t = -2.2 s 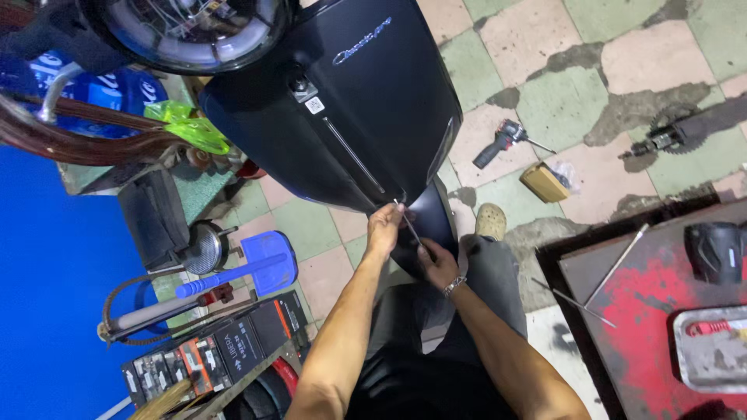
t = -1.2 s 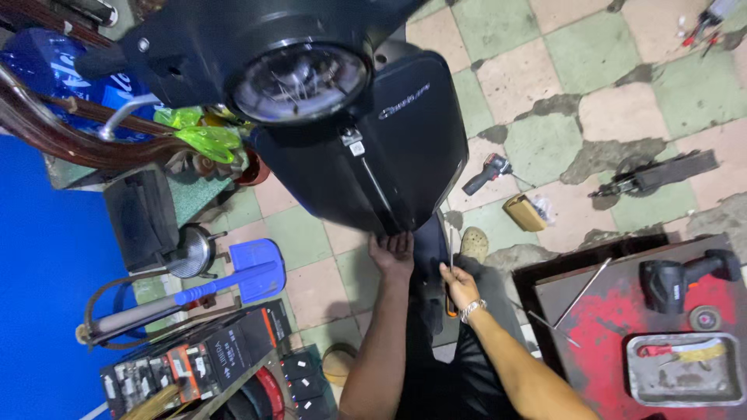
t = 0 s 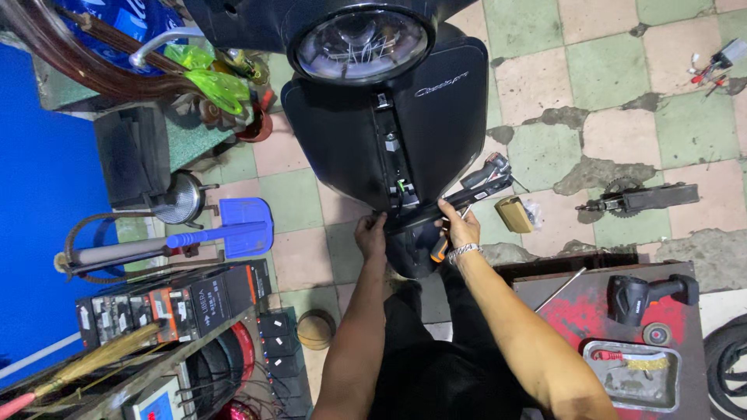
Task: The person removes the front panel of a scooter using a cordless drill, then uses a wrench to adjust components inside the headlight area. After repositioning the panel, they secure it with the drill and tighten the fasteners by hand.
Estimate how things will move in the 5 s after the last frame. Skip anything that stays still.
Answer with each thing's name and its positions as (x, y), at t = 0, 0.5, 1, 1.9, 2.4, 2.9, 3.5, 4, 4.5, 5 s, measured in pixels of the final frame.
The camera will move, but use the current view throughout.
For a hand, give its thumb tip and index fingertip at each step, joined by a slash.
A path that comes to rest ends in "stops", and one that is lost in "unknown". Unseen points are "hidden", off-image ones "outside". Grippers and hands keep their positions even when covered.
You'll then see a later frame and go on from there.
orange-handled screwdriver: (447, 238) (463, 260) (520, 159) (416, 104) stops
grey and red cordless drill: (490, 169) (490, 169) (490, 169) (496, 183) (546, 229) (458, 258) (423, 214) (422, 215) (426, 203) (423, 196)
left hand: (384, 204)/(381, 215) (432, 236)/(425, 226) (513, 155)/(508, 166) (466, 196)/(465, 197) (510, 176)/(516, 183) (423, 187)/(432, 186) (415, 143)/(418, 143) (413, 147)/(418, 148) (429, 199)/(419, 181) (451, 216)/(405, 174)
right hand: (440, 201)/(445, 206) (486, 239)/(481, 230) (523, 159)/(523, 161) (484, 177)/(495, 189) (527, 246)/(535, 230) (464, 269)/(469, 230) (439, 235)/(440, 194) (440, 236)/(439, 195) (414, 217)/(425, 193) (408, 202)/(416, 176)

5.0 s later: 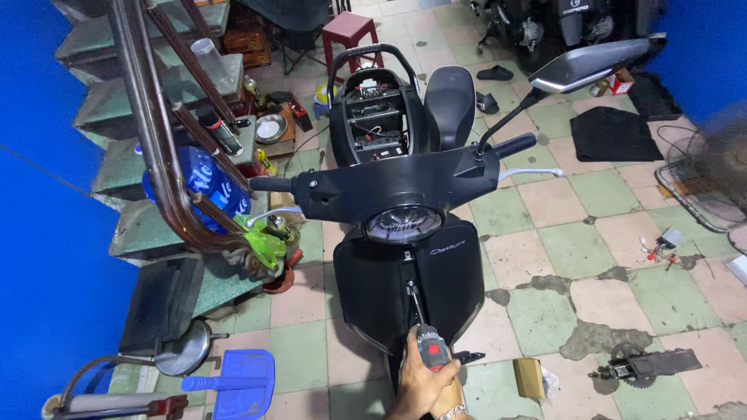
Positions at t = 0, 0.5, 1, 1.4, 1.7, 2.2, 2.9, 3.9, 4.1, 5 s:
grey and red cordless drill: (431, 348) (430, 349) (436, 358) (435, 360) (429, 361) (439, 361) (534, 380) (506, 290) stops
left hand: (458, 364)/(415, 325) (455, 364)/(415, 325) (422, 319)/(424, 318) (410, 291)/(419, 288) (401, 281)/(410, 281) (402, 283)/(408, 289) (494, 351)/(498, 354) (479, 311)/(476, 313) (507, 314)/(505, 314) (353, 362)/(354, 356)
right hand: (416, 355)/(423, 331) (417, 359)/(425, 336) (426, 369)/(436, 346) (440, 371)/(443, 343) (439, 361)/(440, 335) (462, 377)/(454, 337) (527, 373)/(531, 377) (493, 331)/(499, 332) (483, 326)/(480, 319) (398, 357)/(393, 340)

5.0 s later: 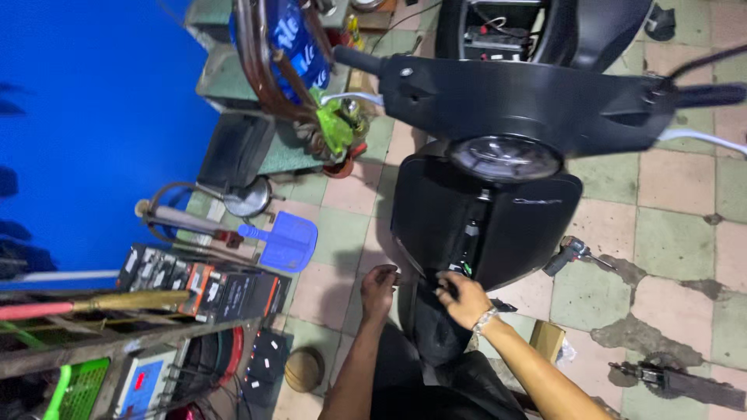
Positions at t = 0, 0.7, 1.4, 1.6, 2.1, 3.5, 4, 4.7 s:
black scooter front panel: (481, 222) (481, 222) (489, 252) (484, 246) (481, 231) (450, 235) (440, 238) (420, 248)
left hand: (391, 275)/(394, 269) (410, 234)/(424, 242) (409, 254)/(409, 256) (421, 257)/(422, 252) (421, 214)/(415, 208) (554, 292)/(555, 282) (521, 276)/(519, 265) (515, 291)/(519, 277)
right hand: (439, 292)/(439, 274) (405, 282)/(406, 265) (405, 281)/(408, 268) (401, 265)/(405, 253) (411, 224)/(420, 217) (534, 280)/(544, 275) (530, 265)/(527, 265) (516, 265)/(505, 273)

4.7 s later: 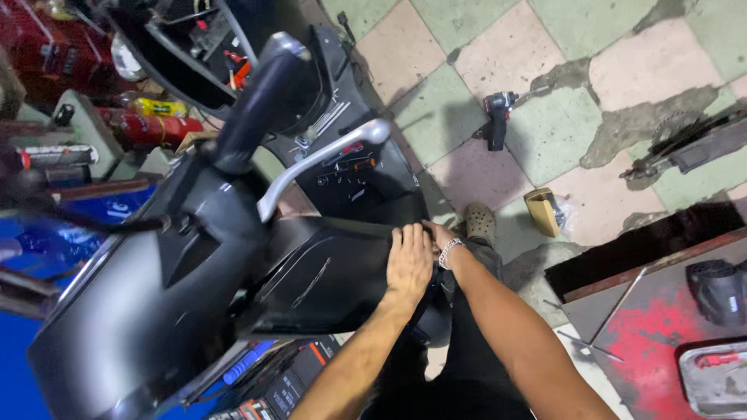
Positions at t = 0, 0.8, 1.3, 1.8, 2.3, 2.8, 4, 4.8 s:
black scooter front panel: (327, 280) (319, 337) (356, 308) (427, 359) (407, 389) (420, 385) stops
left hand: (425, 249)/(420, 230) (391, 327)/(386, 307) (274, 374)/(248, 354) outside outside (314, 262)/(303, 257) (320, 263)/(319, 254) (334, 269)/(330, 263)
right hand: (417, 209)/(422, 217) (416, 238)/(409, 248) (438, 250)/(422, 263) (456, 279)/(456, 259) (500, 216)/(495, 214) (361, 307)/(358, 288) (332, 267)/(337, 253) (346, 273)/(351, 261)

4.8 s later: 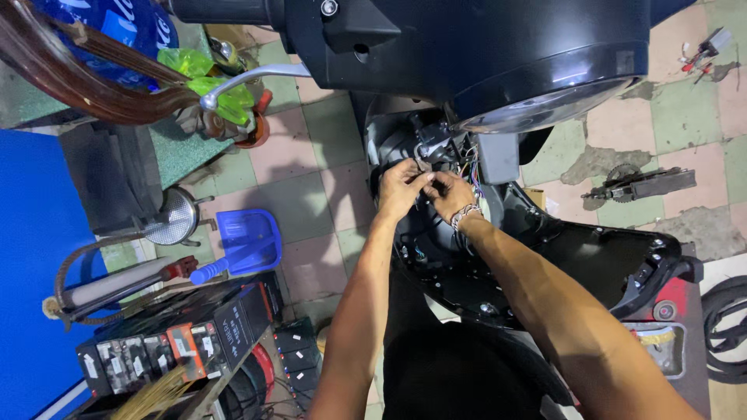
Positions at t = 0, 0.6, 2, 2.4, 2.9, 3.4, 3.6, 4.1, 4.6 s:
small dark socket bit: hidden hidden hidden hidden hidden (665, 403) (697, 397) outside outside
left hand: (431, 175)/(428, 168) (429, 170)/(427, 166) (421, 159)/(415, 151) (420, 161)/(412, 157) (478, 257)/(481, 246) (721, 391)/(725, 384) outside outside outside
right hand: (426, 188)/(430, 179) (438, 189)/(433, 169) (418, 177)/(422, 169) (419, 175)/(422, 168) (493, 299)/(489, 274) (657, 401)/(656, 383) (693, 396)/(688, 376) outside outside

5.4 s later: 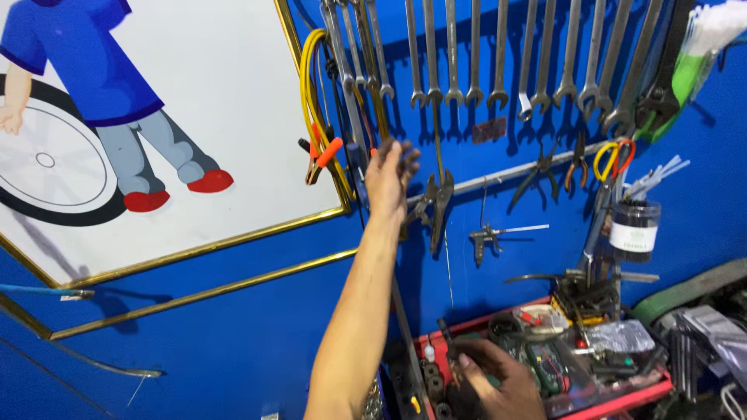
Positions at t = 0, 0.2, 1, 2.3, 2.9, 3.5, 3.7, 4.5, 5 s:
silver combination wrench: (371, 52) (371, 52) (363, 46) outside hidden hidden hidden hidden hidden
left hand: (395, 147)/(394, 139) (368, 107)/(367, 98) (380, 82)/(380, 82) outside unknown
right hand: (464, 359)/(459, 345) (475, 350)/(469, 338) (461, 347)/(457, 341) outside unknown

